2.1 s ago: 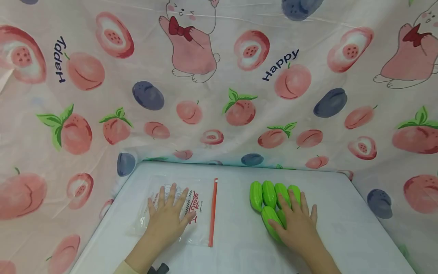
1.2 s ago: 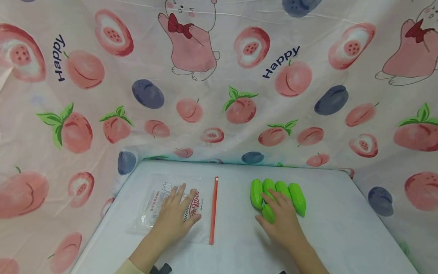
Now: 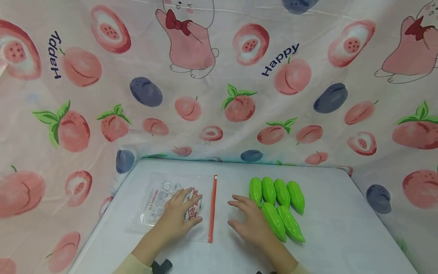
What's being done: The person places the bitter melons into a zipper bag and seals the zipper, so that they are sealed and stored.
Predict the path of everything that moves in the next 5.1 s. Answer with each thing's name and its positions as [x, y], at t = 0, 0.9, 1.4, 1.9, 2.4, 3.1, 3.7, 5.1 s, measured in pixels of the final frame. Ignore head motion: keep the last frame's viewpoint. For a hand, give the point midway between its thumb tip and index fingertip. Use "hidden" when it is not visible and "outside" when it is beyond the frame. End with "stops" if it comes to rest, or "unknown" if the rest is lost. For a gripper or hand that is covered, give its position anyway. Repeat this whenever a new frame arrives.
right hand: [230, 211] [223, 213] [220, 211] [220, 210] [218, 211] [215, 213] [215, 211] [212, 215]

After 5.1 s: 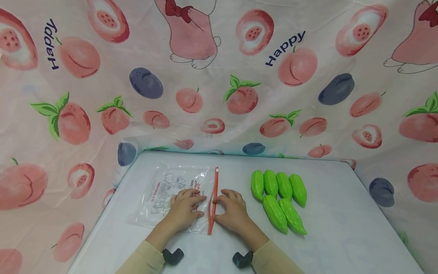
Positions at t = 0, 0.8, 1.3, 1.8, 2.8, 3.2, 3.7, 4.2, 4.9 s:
right hand: [214, 208] [214, 208] [214, 210] [215, 211] [216, 214] [217, 214] [218, 209] [218, 203] [218, 196]

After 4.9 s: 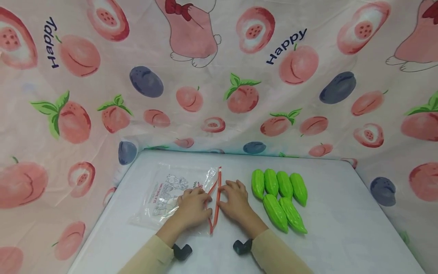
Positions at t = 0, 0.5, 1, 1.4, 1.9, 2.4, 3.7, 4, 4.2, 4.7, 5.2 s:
left hand: [213, 205] [212, 203] [214, 202] [210, 200] [209, 198] [206, 195] [214, 206] stops

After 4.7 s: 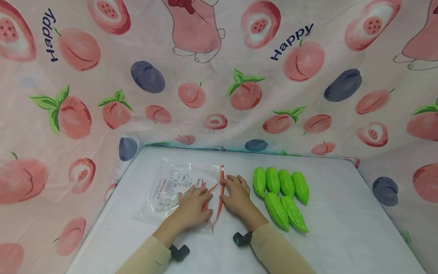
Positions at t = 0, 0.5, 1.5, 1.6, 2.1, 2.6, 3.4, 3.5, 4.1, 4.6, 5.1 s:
left hand: [214, 201] [214, 201] [210, 200] [209, 200] [208, 200] [207, 198] stops

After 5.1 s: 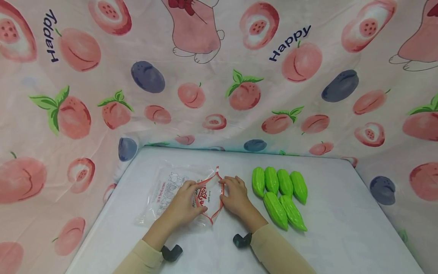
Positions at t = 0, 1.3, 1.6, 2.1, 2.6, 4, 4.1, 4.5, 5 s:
right hand: [220, 188] [221, 188] [223, 188] [225, 187] [227, 186] [249, 186] [251, 186] [260, 187] [273, 187]

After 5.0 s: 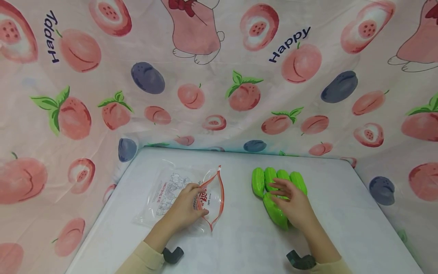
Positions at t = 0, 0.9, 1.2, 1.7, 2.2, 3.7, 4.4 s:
right hand: [272, 187] [292, 194] [297, 197] [299, 202] [296, 204] [296, 204] [288, 200]

